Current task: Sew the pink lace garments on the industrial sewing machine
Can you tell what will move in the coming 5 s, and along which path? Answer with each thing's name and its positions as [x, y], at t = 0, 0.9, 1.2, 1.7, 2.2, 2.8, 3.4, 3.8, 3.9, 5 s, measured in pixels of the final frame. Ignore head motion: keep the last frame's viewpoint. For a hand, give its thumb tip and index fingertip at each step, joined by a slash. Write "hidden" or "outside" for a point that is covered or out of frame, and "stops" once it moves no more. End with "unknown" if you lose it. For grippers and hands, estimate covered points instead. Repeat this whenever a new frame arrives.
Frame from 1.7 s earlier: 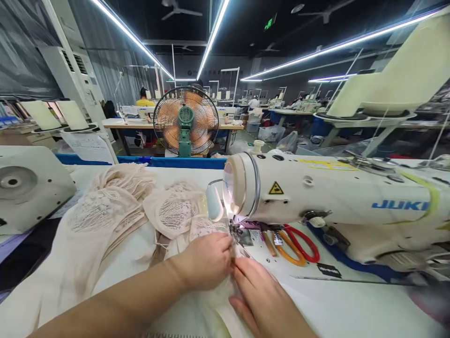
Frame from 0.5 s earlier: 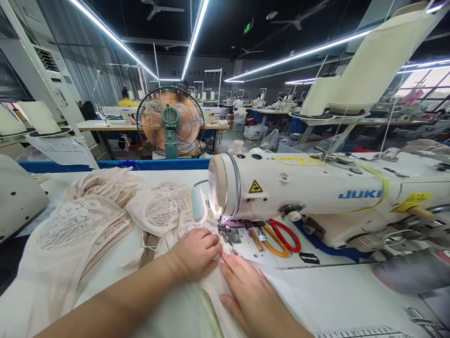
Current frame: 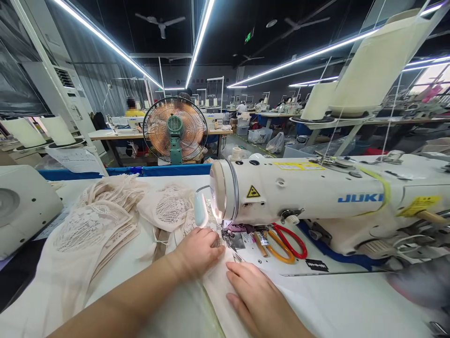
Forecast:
pink lace bra: [214, 268] [220, 254] [226, 260] [243, 281] [240, 304] [229, 277] [229, 275] [228, 272] [229, 272] [216, 247]
tied bundle of brown strips: [161, 244] [161, 244] [161, 244] [161, 244] [147, 245] [166, 242] stops
left hand: [219, 257]/[223, 250] [219, 283]/[222, 272] [216, 281]/[221, 259] [214, 284]/[220, 263] [145, 263]/[143, 268] [234, 295]/[226, 259] [236, 304]/[231, 259] [233, 294]/[228, 253] unknown
right hand: [235, 293]/[226, 280] [241, 283]/[231, 282] [241, 329]/[241, 332] unknown

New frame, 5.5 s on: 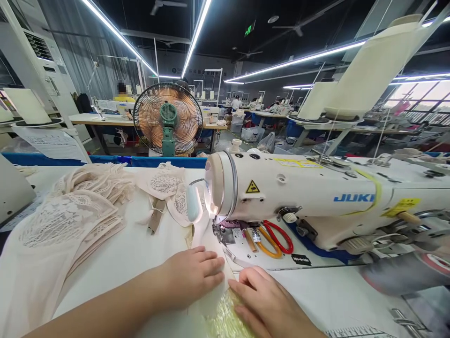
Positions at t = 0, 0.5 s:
right hand: [242, 305]/[234, 297] [231, 291]/[223, 274]

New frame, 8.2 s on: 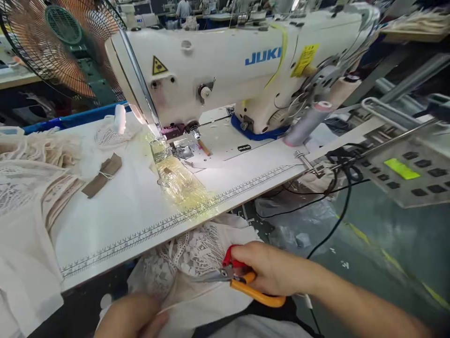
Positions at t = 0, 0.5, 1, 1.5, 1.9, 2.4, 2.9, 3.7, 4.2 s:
pink lace bra: hidden [181, 267] [191, 254] [188, 254] [186, 254] [189, 256] [187, 257] [188, 258] [191, 256]
red and orange scissors: [239, 277] [239, 267] [248, 259] [247, 274] [244, 271] [260, 246] [243, 262] [240, 261] [239, 264]
right hand: [251, 283]/[239, 278] [240, 278]/[242, 268] [231, 270]/[240, 256] [249, 300]/[253, 279] [245, 301]/[251, 278] [250, 271]/[249, 249] [224, 272]/[225, 264] [223, 268]/[227, 255] [240, 296]/[245, 265]

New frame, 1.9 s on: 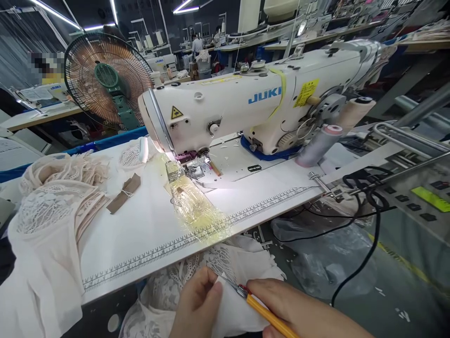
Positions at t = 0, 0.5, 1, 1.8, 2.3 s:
red and orange scissors: [257, 304] [274, 276] [254, 293] [251, 291] [253, 295]
left hand: [226, 279]/[217, 295] [224, 288]/[225, 300] [220, 297]/[217, 297] [220, 290]/[218, 296] [222, 293]/[218, 297]
right hand: outside/[266, 314] [262, 304]/[262, 279] [235, 301]/[236, 294] [234, 298]/[239, 284] [254, 334]/[258, 297]

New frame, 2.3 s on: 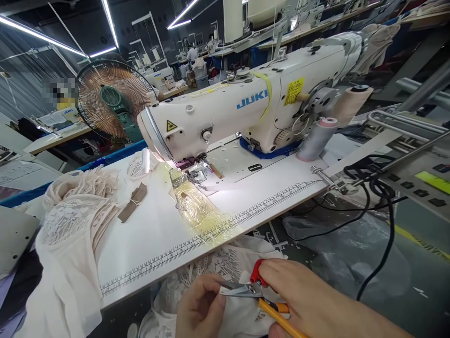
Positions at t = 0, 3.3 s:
pink lace bra: [207, 280] [211, 321]
red and orange scissors: [262, 295] [290, 283]
left hand: [226, 291]/[225, 296] outside
right hand: [265, 334]/[268, 296] [268, 298]/[258, 274]

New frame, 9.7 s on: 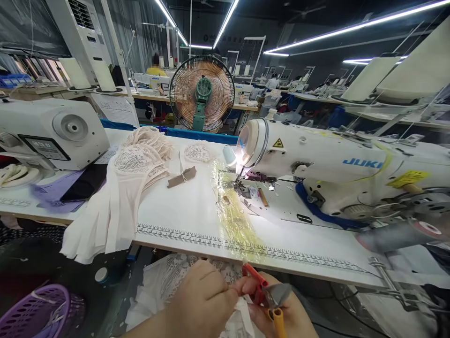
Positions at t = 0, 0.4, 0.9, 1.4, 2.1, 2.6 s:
pink lace bra: [204, 300] [204, 300] [203, 299] [209, 301] [226, 303] [231, 303]
red and orange scissors: [269, 300] [269, 294] [271, 294] [273, 289] [274, 284] [299, 232]
left hand: [231, 302]/[245, 297] [236, 302]/[228, 308] [230, 292]/[228, 292] [229, 293]/[227, 297] [232, 283]/[224, 290] [223, 275]/[223, 285]
right hand: [246, 301]/[244, 295] [245, 298]/[249, 303] [246, 292]/[253, 299] unknown

